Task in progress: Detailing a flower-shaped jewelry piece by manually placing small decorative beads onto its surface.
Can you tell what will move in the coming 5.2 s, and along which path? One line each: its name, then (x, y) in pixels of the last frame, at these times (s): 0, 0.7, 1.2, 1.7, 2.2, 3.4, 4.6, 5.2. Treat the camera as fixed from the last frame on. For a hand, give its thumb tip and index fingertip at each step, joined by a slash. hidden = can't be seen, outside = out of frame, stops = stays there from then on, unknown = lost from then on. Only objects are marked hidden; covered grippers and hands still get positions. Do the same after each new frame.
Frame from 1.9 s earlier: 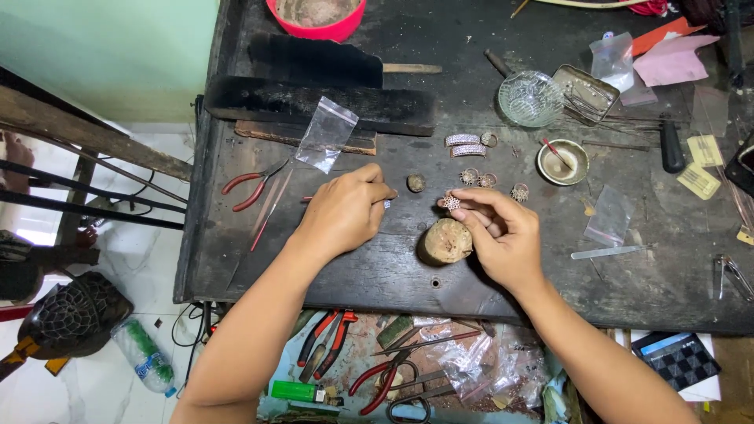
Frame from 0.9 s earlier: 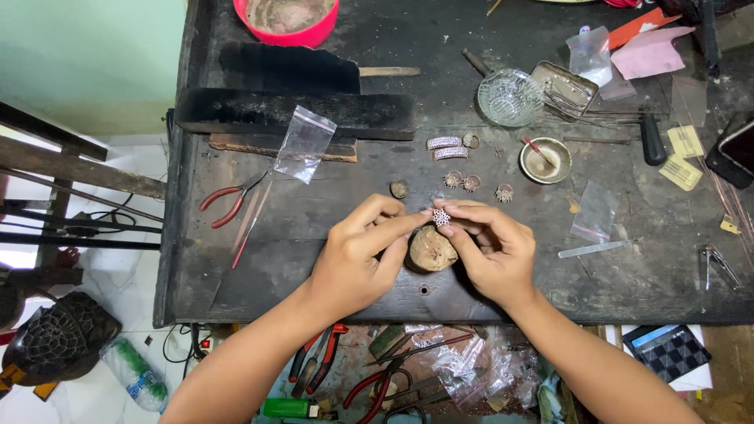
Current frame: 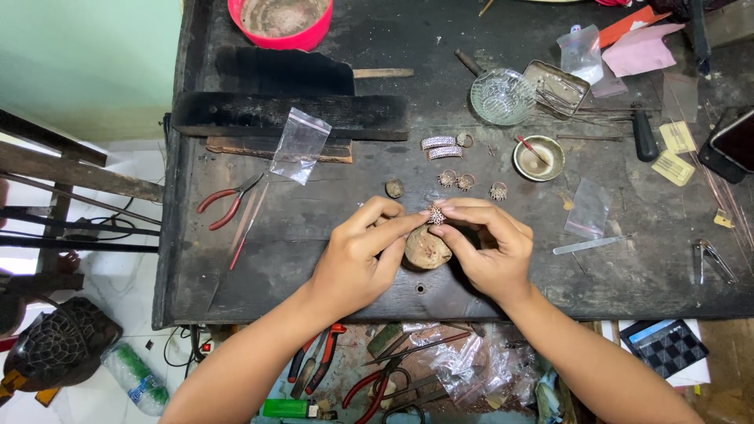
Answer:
right hand: (433, 221)/(445, 213) (431, 221)/(443, 213) (430, 221)/(442, 213) (431, 221)/(436, 221) (435, 223)/(447, 222) (434, 223)/(438, 228) (432, 226)/(444, 218) (433, 226)/(441, 215)

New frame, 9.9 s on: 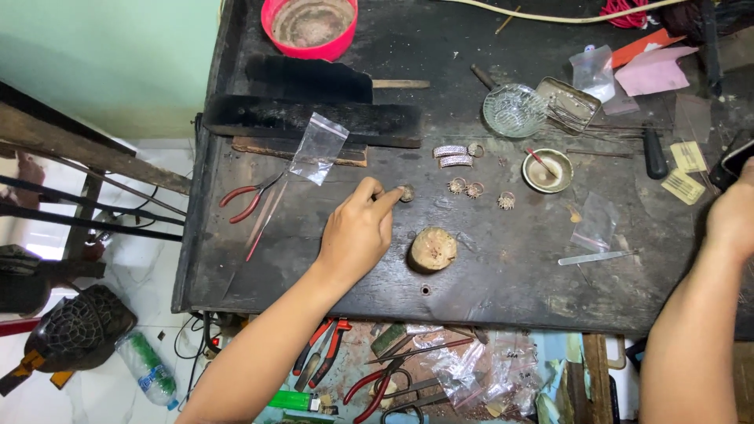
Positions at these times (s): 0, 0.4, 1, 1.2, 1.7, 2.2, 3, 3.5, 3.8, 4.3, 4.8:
flower-shaped beaded ring: hidden hidden hidden hidden (743, 158) outside outside outside outside (751, 156) (731, 146)
left hand: (382, 206)/(401, 191) (373, 213)/(398, 189) (352, 215)/(363, 201) (352, 214)/(366, 203) (352, 216)/(368, 202) (355, 216)/(367, 205) stops

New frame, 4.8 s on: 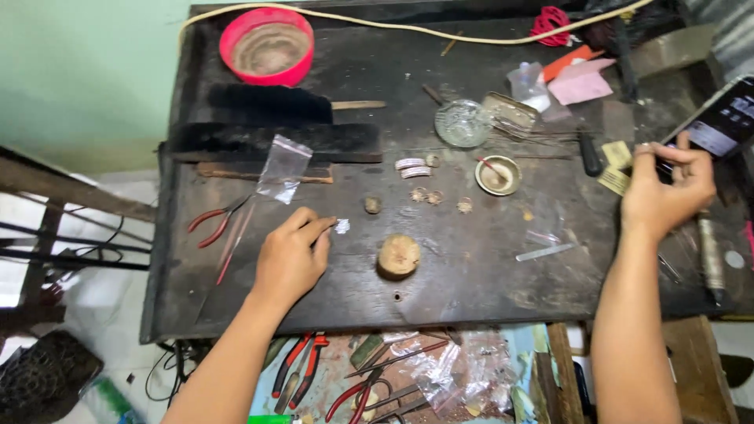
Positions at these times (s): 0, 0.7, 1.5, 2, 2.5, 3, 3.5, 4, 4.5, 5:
flower-shaped beaded ring: (646, 147) (428, 186) (402, 218) (402, 222) stops
left hand: (323, 233)/(333, 219) (321, 234)/(331, 222) (321, 232)/(332, 226) (374, 221)/(389, 207) (375, 233)/(391, 223) (375, 236)/(390, 228) (374, 237)/(390, 231) stops
right hand: (646, 148)/(656, 149) (431, 196)/(443, 183) (402, 229)/(405, 213) (401, 233)/(406, 209) (401, 237)/(406, 218) (400, 237)/(410, 224) (400, 234)/(408, 224) (399, 235)/(408, 225) (394, 234)/(405, 230) (395, 232)/(405, 231)

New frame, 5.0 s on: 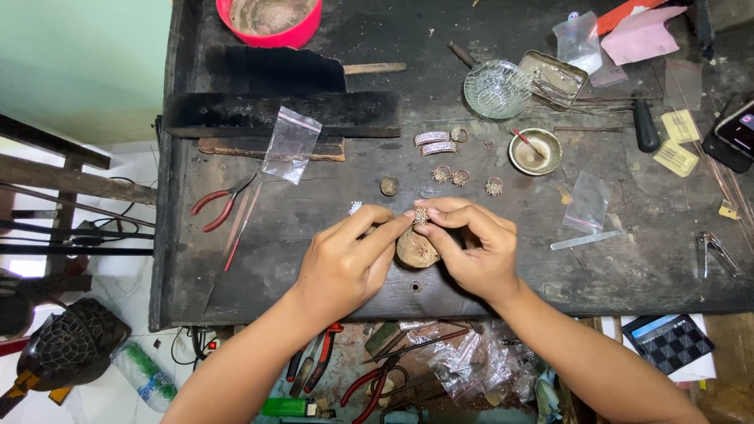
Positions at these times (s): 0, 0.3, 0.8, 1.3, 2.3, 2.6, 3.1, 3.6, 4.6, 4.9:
right hand: (415, 222)/(427, 221) (417, 221)/(426, 220) (417, 222)/(426, 218) (417, 223)/(429, 221) (416, 226)/(430, 223) (421, 227)/(436, 229) (416, 223)/(434, 233) (416, 223)/(434, 238) stops

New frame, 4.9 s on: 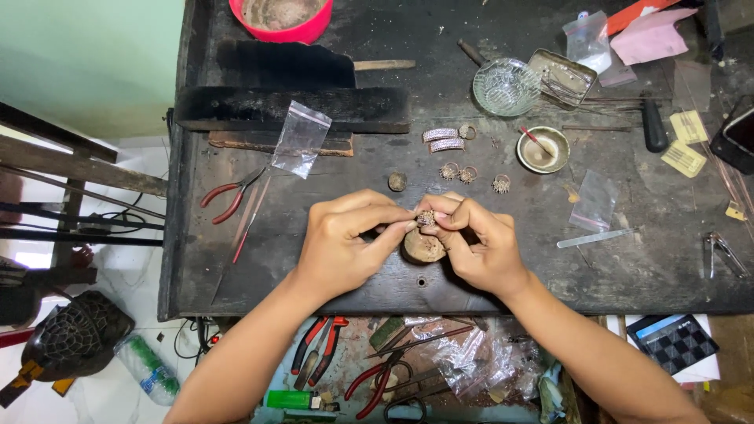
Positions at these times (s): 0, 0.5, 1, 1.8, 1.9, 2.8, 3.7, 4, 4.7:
flower-shaped beaded ring: (425, 218) (432, 225) (431, 224) (430, 222) (429, 222) (430, 218) (436, 204) stops
left hand: (406, 218)/(413, 218) (411, 221)/(414, 207) (417, 223)/(421, 215) (411, 220)/(419, 215) (411, 221)/(419, 216) (403, 218)/(417, 211) (372, 196)/(391, 187) (365, 200)/(390, 185) (343, 210)/(353, 204)
right hand: (425, 217)/(443, 234) (433, 223)/(445, 225) (434, 224)/(440, 226) (430, 226)/(438, 215) (429, 225)/(437, 216) (429, 226)/(439, 216) (431, 214)/(440, 198) stops

